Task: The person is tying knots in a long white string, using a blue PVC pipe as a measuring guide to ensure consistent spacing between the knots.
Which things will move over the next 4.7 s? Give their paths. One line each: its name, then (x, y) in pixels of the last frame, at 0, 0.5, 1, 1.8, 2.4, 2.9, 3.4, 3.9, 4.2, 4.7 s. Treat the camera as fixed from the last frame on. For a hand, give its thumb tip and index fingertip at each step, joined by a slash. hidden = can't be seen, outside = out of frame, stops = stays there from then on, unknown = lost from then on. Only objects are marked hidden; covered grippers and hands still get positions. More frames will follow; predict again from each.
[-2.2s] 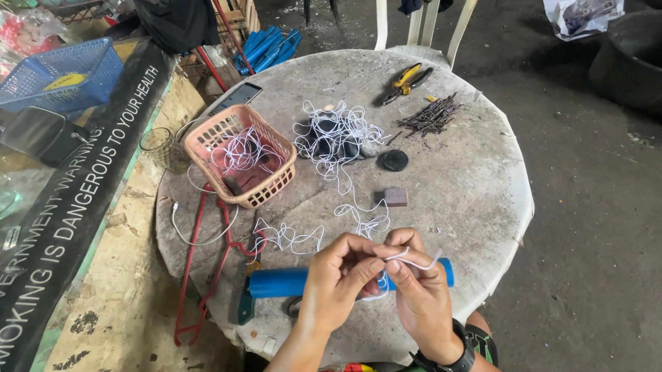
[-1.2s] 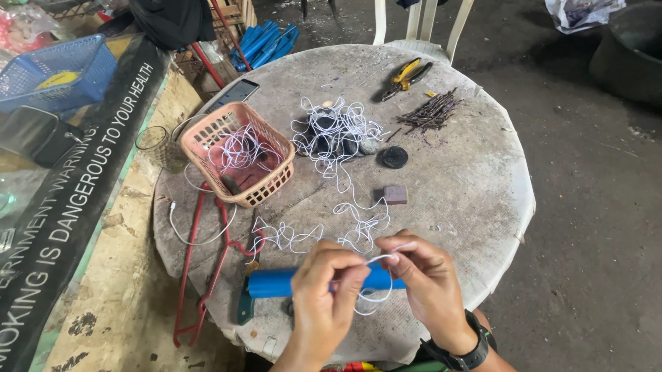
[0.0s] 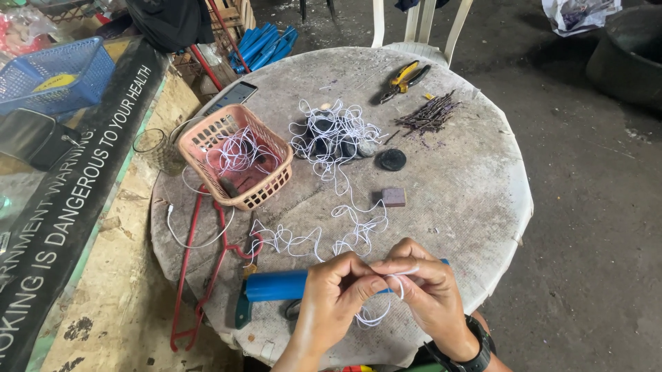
white string: (393, 283) (389, 279) (377, 265) (346, 280) (350, 281) (348, 283) (388, 312) (380, 326) (384, 318) (402, 278)
left hand: (386, 278)/(372, 288) (363, 294)/(360, 305) (238, 286)/(243, 288) (232, 283)/(232, 286) (243, 287)/(245, 288) (241, 287)/(242, 288) (350, 293)/(347, 271) (383, 284)/(373, 285) (380, 276)/(373, 281) (400, 297)/(399, 310)
right hand: (390, 278)/(373, 266) (439, 247)/(428, 246) (512, 241)/(501, 241) (457, 276)/(460, 268) (465, 272)/(460, 278) (456, 276)/(458, 277) (408, 287)/(412, 285) (391, 285)/(396, 281) (391, 282)/(397, 280) (399, 254)/(398, 252)

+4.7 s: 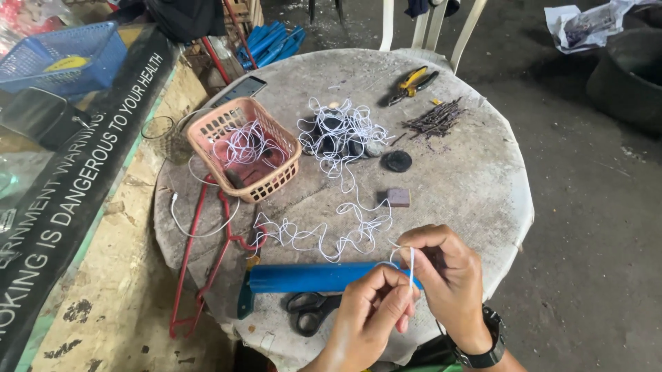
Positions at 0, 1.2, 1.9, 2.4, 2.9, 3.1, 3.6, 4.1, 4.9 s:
white string: (411, 271) (397, 254) (392, 262) (396, 253) (398, 254) (405, 258) (395, 252) (383, 262) (381, 248)
left hand: (408, 288)/(406, 302) (402, 285)/(394, 277) (382, 264)/(380, 265) (389, 258)/(387, 252) (386, 253)/(385, 260) (394, 264)/(393, 264) (388, 257)/(389, 257) (380, 247)/(377, 252) (370, 242)/(369, 246)
right hand: (408, 248)/(407, 246) (400, 249)/(397, 250) (398, 262)/(398, 267) (398, 261)/(396, 261) (400, 255)/(403, 262) (409, 254)/(410, 257) (409, 247)/(397, 250) (393, 261)/(386, 254) (393, 258)/(395, 249)

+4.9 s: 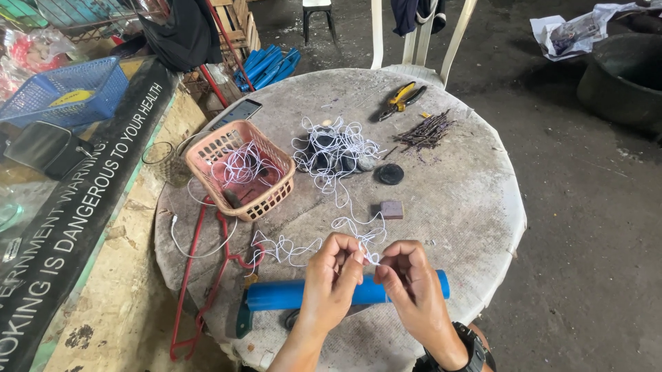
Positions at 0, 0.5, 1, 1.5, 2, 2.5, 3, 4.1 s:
white string: (371, 259) (362, 258) (381, 279) (398, 287) (379, 292) (369, 284) (352, 294) (350, 288)
left hand: (360, 254)/(359, 258) (340, 244)/(342, 248) (375, 273)/(370, 274) (390, 289)/(386, 273) (373, 294)/(363, 302) (303, 292)/(302, 297) (231, 319)/(241, 330) (249, 294)/(246, 295)
right hand: (383, 268)/(385, 259) (385, 275)/(372, 264) (378, 292)/(379, 290) (396, 280)/(380, 272) (393, 291)/(387, 293) (447, 290)/(441, 283) (463, 277)/(460, 273) (452, 288)/(449, 283)

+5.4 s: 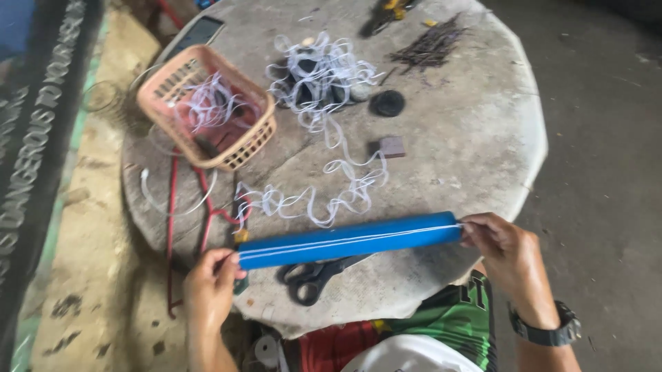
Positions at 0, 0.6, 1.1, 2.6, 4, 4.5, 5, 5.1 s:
white string: (350, 240) (349, 235) (331, 134) hidden hidden hidden hidden hidden
white string: (354, 192) (354, 192) (354, 192) (326, 209) (367, 246) (369, 219) (364, 228) (364, 225)
left hand: (235, 256)/(236, 256) (244, 250)/(240, 252) (296, 148)/(298, 149) outside (325, 262)/(326, 257) (218, 256)/(219, 249) (169, 273)/(170, 265) (160, 276)/(154, 268)
right hand: (470, 232)/(463, 222) (481, 209)/(473, 198) (367, 142)/(360, 126) (342, 207)/(323, 198) (445, 214)/(425, 198) (535, 188)/(527, 169) (561, 184)/(558, 166) (555, 187)/(551, 175)

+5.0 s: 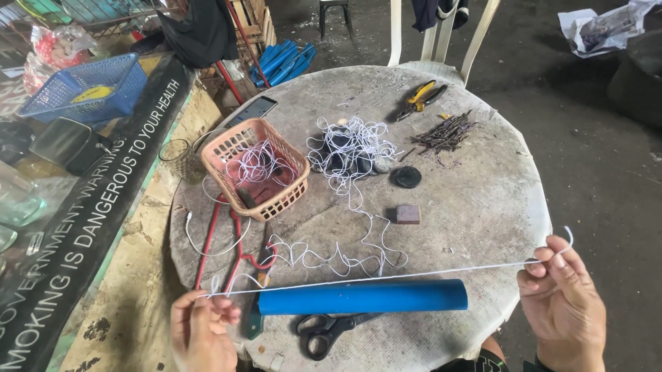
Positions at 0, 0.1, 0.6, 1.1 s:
white string: (378, 278) (377, 275) (354, 280) (393, 292)
left hand: (205, 301)/(207, 294) (196, 302)/(193, 294) (215, 275)/(210, 263) (387, 290)/(383, 278)
right hand: (553, 257)/(549, 240) (548, 259)/(544, 248) (485, 272)/(472, 272) (407, 287)/(400, 286)

